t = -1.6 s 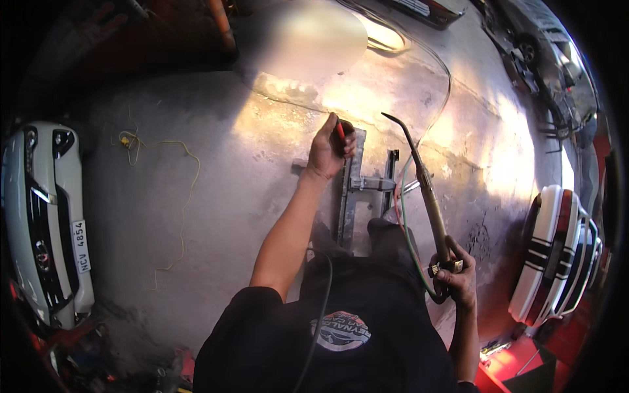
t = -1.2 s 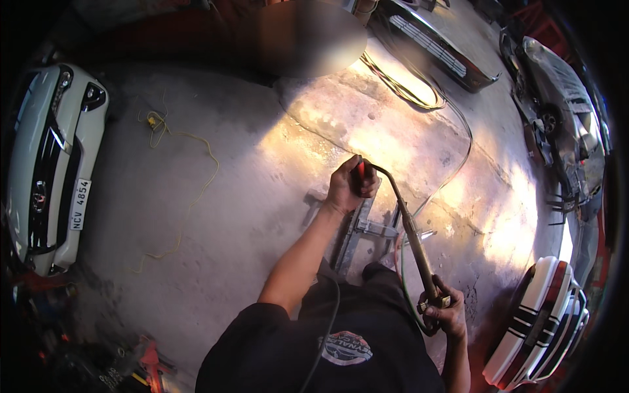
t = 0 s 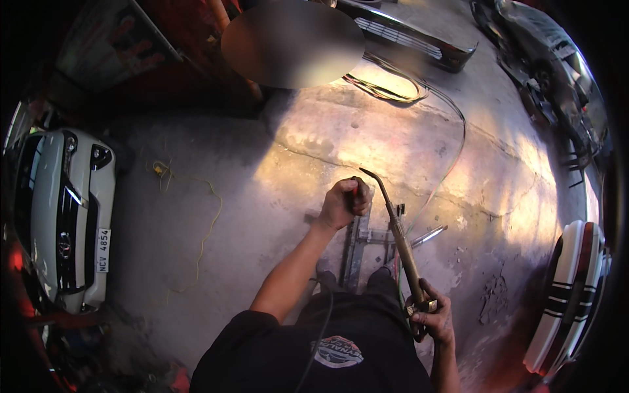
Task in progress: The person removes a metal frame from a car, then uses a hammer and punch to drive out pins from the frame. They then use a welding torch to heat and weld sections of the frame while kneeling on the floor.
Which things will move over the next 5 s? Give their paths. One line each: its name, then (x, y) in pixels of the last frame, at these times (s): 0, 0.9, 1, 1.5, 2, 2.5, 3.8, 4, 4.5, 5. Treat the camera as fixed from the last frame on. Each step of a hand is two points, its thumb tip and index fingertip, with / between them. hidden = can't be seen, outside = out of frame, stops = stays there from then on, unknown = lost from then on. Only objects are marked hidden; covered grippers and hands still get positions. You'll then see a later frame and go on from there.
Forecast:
brass gas welding torch: (403, 250) (405, 249) (404, 250) (408, 250) (425, 243) (433, 227) (477, 239) (528, 263) (448, 238) (408, 239)
small red lighter: (355, 189) (360, 180) (360, 179) (364, 178) (404, 228) (416, 278) (315, 255) (304, 283) (346, 250) (376, 262)
left hand: (346, 172)/(362, 190) (351, 164)/(370, 180) (352, 162)/(369, 179) (354, 163)/(373, 178) (415, 242)/(414, 239) (424, 285)/(422, 277) (324, 255)/(322, 259) (309, 278)/(307, 281) (354, 248)/(352, 255) (381, 263)/(380, 267)
right hand: (414, 316)/(422, 278) (413, 315)/(420, 280) (412, 317)/(420, 281) (414, 317)/(422, 281) (429, 306)/(431, 272) (435, 284)/(436, 258) (492, 276)/(491, 262) (534, 285)/(534, 275) (451, 254)/(450, 249) (416, 250)/(414, 250)

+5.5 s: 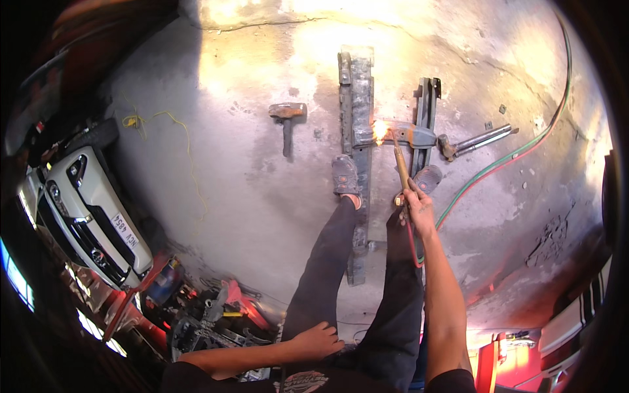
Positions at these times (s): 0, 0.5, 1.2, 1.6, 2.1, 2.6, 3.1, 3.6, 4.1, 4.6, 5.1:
left hand: (332, 347)/(335, 343) (336, 370)/(337, 366) (390, 191)/(393, 194) stops

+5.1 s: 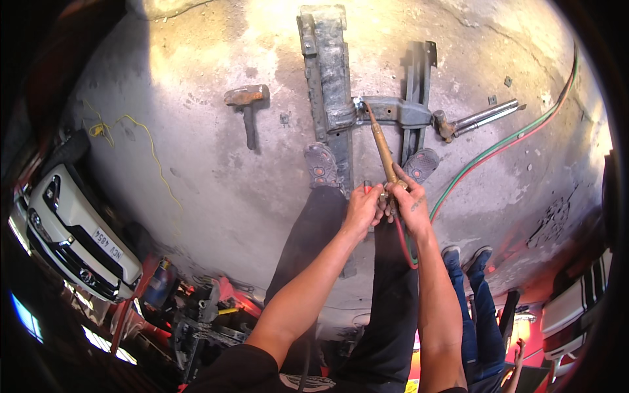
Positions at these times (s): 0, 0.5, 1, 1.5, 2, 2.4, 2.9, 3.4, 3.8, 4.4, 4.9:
brass gas welding torch: (382, 147) (382, 150) (383, 146) (381, 145) (420, 210) (420, 230) (424, 219) (427, 194) (405, 203) (408, 228) (401, 159)
small red lighter: (367, 188) (367, 189) (367, 187) (366, 187) (348, 177) (348, 166) (356, 168) (372, 187) (351, 168) (348, 167) (370, 186)
left hand: (380, 184)/(382, 195) (379, 184)/(381, 195) (379, 181)/(381, 193) (378, 180)/(380, 193) (345, 153)/(352, 154) (335, 147)/(355, 162) (342, 148)/(364, 166) (379, 171)/(381, 180) (343, 152)/(356, 157) (339, 148)/(358, 167) (380, 172)/(377, 182)
right hand: (392, 186)/(393, 170) (391, 186)/(394, 170) (391, 182)/(394, 165) (389, 182)/(393, 166) (452, 266)/(444, 236) (458, 293)/(450, 264) (457, 288)/(448, 258) (442, 256)/(440, 231) (417, 282)/(427, 240) (422, 309)/(433, 263) (407, 204)/(412, 187)

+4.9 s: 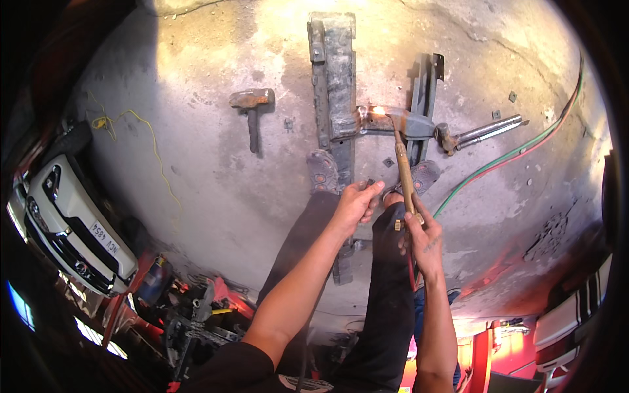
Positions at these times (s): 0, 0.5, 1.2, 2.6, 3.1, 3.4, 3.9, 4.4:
brass gas welding torch: (404, 172) (389, 159) (385, 160) (389, 154) stops
small red lighter: (371, 196) (375, 213) (373, 216) hidden hidden hidden hidden hidden
left hand: (382, 184)/(379, 193) (388, 194)/(388, 203) (385, 197)/(386, 207) (501, 149)/(498, 145) (378, 381)/(372, 374) (367, 392)/(368, 387) (314, 388)/(314, 385) outside/(330, 391)
right hand: (408, 216)/(413, 200) (397, 194)/(400, 179) (394, 196)/(397, 180) (405, 187)/(402, 176) (406, 190)/(406, 172) (410, 187)/(410, 169) (406, 187)/(407, 168) (415, 187)/(414, 166)

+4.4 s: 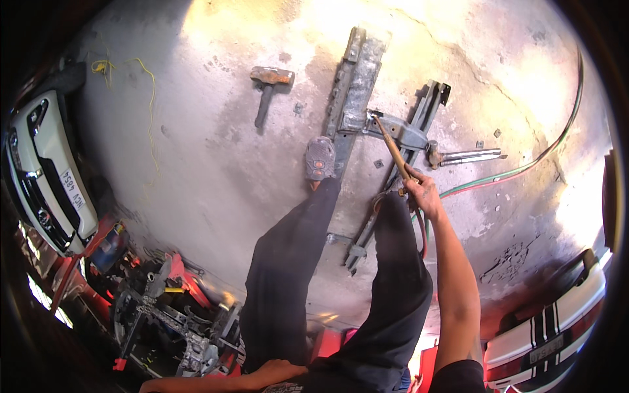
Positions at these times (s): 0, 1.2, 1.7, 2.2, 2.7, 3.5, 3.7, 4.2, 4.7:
brass gas welding torch: (394, 151) (409, 153) stops
left hand: (298, 375)/(306, 371) outside outside outside outside outside stops
right hand: (408, 183)/(407, 168) (431, 192)/(429, 169) (429, 191)/(428, 167) (430, 184)/(428, 167) (432, 185)/(428, 167) (430, 191)/(428, 168) stops

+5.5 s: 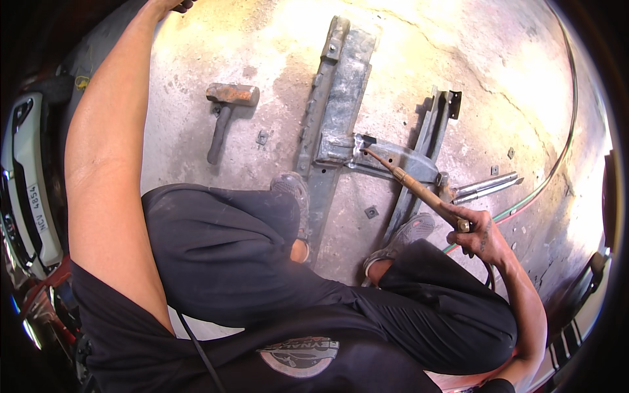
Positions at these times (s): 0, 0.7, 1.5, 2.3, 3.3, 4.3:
brass gas welding torch: (417, 188) (414, 192) (430, 166) (475, 136) (461, 177) (458, 186)
small red lighter: hidden hidden outside (407, 47) (413, 128) (410, 140)
left hand: outside outside outside (390, 11)/(417, 50) (410, 104)/(419, 131) (414, 125)/(415, 143)
right hand: (454, 241)/(446, 208) (456, 243)/(446, 211) (467, 227)/(462, 195) (507, 217)/(490, 185) (490, 239)/(473, 217) (487, 244)/(470, 223)

